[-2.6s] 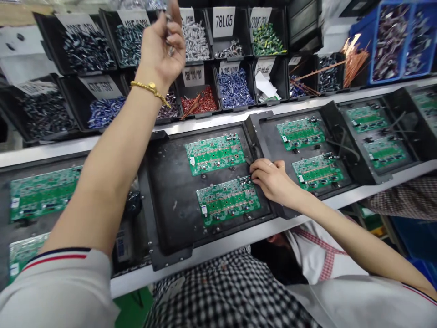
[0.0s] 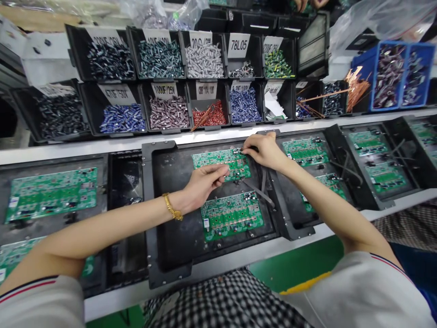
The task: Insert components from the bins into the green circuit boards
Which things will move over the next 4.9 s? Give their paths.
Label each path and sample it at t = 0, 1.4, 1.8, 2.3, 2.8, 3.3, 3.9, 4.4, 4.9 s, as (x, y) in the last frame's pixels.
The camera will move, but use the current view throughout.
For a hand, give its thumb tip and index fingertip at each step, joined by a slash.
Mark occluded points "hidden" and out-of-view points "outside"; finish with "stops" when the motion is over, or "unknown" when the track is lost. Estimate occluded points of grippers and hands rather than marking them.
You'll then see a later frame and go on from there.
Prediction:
black tray with two green circuit boards: (44, 228) (35, 239) (72, 232) (107, 213) (89, 221) (107, 222) stops
bunch of silver-grey components: (221, 177) hidden hidden hidden hidden (103, 225) (99, 212) (71, 188) (72, 198)
left hand: (230, 168)/(230, 169) (110, 269)/(96, 275) (152, 259)/(145, 271) unknown
right hand: (245, 149)/(246, 153) (259, 198)/(258, 201) (260, 199)/(261, 203) (158, 301)/(163, 270) (161, 291)/(167, 273) (130, 241)/(138, 248) (96, 208)/(101, 208) (149, 164)/(151, 171) (151, 169)/(153, 171)

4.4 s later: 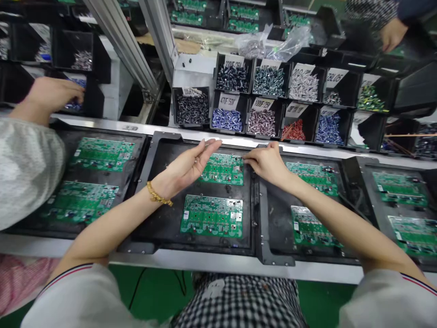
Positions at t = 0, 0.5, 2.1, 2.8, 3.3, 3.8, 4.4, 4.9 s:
black tray with two green circuit boards: (199, 193) (199, 193) (206, 193) (238, 175) (260, 203) (262, 199) stops
bunch of silver-grey components: (199, 160) (218, 167) hidden hidden hidden hidden hidden hidden
bunch of dark teal capacitors: hidden hidden hidden hidden (275, 45) (290, 150) (294, 194) (293, 214)
left hand: (201, 144)/(211, 141) (220, 154)/(230, 158) unknown
right hand: (250, 158)/(244, 163) (247, 162)/(247, 164) (257, 243)/(255, 245) (284, 251)/(282, 244) (326, 239)/(322, 245) (312, 214)/(310, 218) (307, 212)/(307, 215) (307, 255)/(310, 255)

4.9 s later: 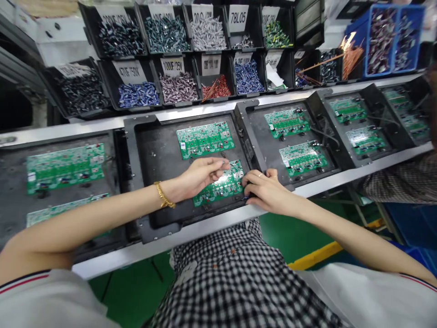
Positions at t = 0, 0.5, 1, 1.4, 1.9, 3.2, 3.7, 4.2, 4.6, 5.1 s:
bunch of dark teal capacitors: (221, 169) (236, 178) (209, 152) (215, 171) (225, 176) (227, 161) hidden hidden hidden hidden
bunch of mauve capacitors: hidden hidden hidden hidden hidden hidden hidden (176, 63) (207, 104) (207, 138)
left hand: (223, 165)/(229, 164) (246, 178)/(239, 187) (207, 147)/(212, 145) (217, 166)/(222, 165) (230, 167)/(230, 177) (231, 151)/(233, 160) (199, 91)/(202, 96) (175, 55)/(179, 59) (207, 99)/(211, 96) (207, 131)/(210, 132)
right hand: (246, 200)/(249, 198) (241, 176)/(243, 175) (237, 181)/(234, 185) (238, 183)/(235, 188) (234, 172)/(231, 171) (246, 161)/(244, 166) (234, 122)/(234, 127) (232, 121)/(231, 126) (231, 120)/(231, 126) (214, 129)/(212, 134)

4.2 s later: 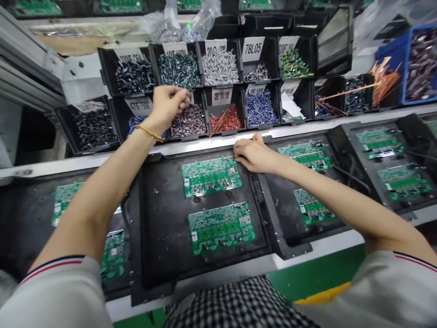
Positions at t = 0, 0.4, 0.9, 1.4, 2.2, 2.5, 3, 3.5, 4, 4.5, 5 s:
bunch of mauve capacitors: (185, 100) (214, 150) (211, 186) (209, 193) (209, 187) (209, 190) (212, 185) (209, 190) (213, 196) (210, 189) (218, 207)
left hand: (185, 92)/(189, 96) (214, 144)/(219, 142) (212, 176)/(215, 182) (213, 183)/(218, 190) (212, 177)/(217, 182) (213, 178)/(219, 182) (214, 176)/(220, 181) (210, 174)/(214, 191) (217, 188)/(221, 195) (212, 181)/(217, 188) (219, 202)/(225, 207)
right hand: (241, 158)/(240, 162) (241, 157)/(239, 163) (219, 180)/(218, 181) (232, 158)/(226, 161) (232, 159)/(227, 162) (232, 159)/(228, 162) (231, 159)/(228, 162) (222, 170)/(221, 169) (228, 161)/(227, 161) (226, 161)/(225, 161) (233, 200)/(235, 201)

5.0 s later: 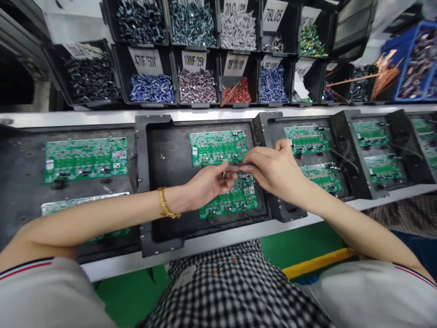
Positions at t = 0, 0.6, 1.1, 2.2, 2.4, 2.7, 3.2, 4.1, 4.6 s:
bunch of mauve capacitors: (229, 171) (228, 166) (231, 158) hidden hidden hidden hidden hidden hidden
bunch of blue capacitors: hidden hidden hidden hidden hidden (276, 73) (247, 147) (238, 192) (236, 183)
left hand: (230, 167)/(238, 171) (230, 162)/(237, 160) (233, 152)/(241, 153) (273, 85)/(281, 87) (279, 81)/(284, 89) (276, 81)/(281, 87) (251, 141)/(254, 147) (236, 185)/(247, 187) (246, 177)/(246, 182)
right hand: (245, 165)/(245, 169) (251, 177)/(246, 181) (254, 176)/(248, 179) (256, 172)/(256, 175) (249, 176)/(249, 181) (247, 176)/(248, 180) (246, 178)/(248, 180) (253, 170)/(254, 174) (251, 172)/(252, 175)

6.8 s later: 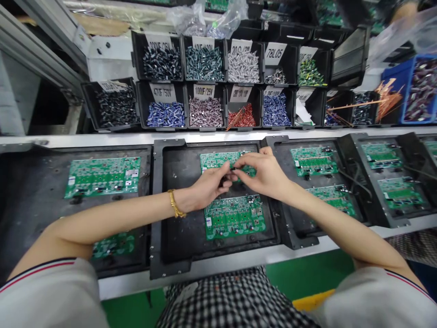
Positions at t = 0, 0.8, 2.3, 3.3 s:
bunch of black capacitors: (229, 174) (218, 182) (217, 201) (246, 201)
left hand: (232, 167)/(236, 176) (220, 171)/(228, 178) (222, 187)/(223, 202) (249, 198)/(256, 200)
right hand: (239, 168)/(237, 170) (249, 156)/(250, 157) (225, 197)/(224, 195) (280, 200)/(278, 201)

